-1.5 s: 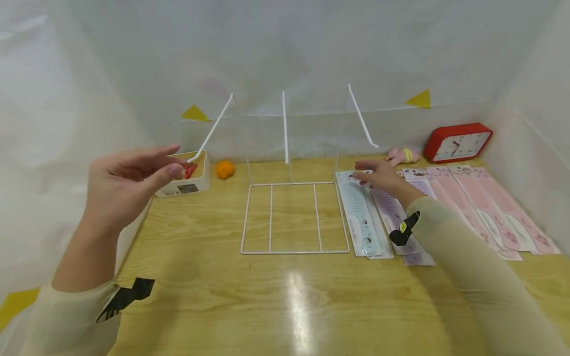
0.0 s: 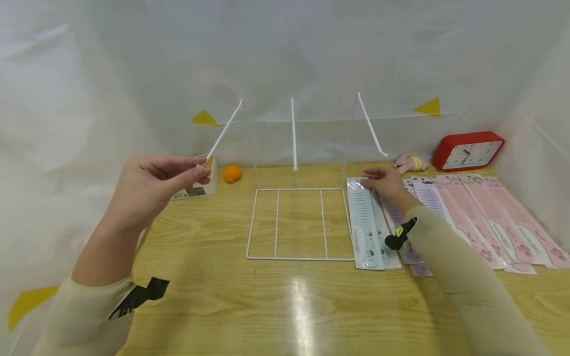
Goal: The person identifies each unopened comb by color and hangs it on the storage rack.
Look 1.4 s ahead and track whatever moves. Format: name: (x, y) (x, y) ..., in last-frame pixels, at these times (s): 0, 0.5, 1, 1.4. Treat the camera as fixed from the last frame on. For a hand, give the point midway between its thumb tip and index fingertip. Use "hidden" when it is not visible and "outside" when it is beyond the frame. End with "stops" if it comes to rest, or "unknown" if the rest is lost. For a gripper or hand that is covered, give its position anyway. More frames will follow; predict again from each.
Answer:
packaged light blue comb: (364, 222) (368, 227) (373, 240) (341, 266)
right hand: (365, 177) (374, 171) (388, 188) (369, 219)

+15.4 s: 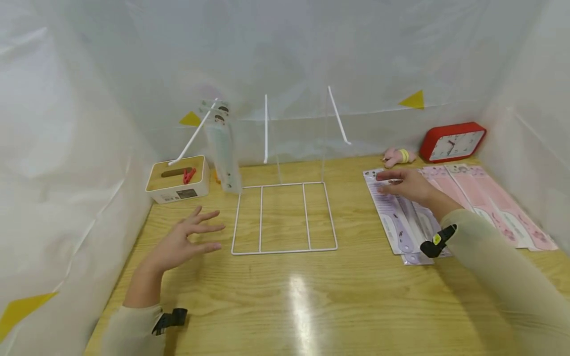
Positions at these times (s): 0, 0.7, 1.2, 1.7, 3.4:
packaged purple comb: (389, 211) (389, 211) (387, 212) (386, 212) (355, 235)
left hand: (224, 237) (236, 247) stops

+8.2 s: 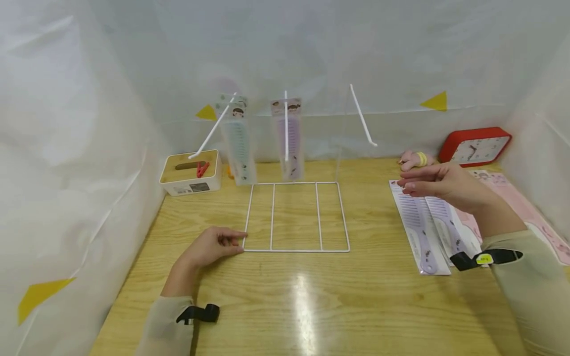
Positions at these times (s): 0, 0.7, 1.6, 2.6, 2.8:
packaged purple comb: (417, 225) (417, 225) (402, 233) (371, 214) (350, 233)
right hand: (408, 183) (405, 181) (403, 183) (403, 182) (368, 189)

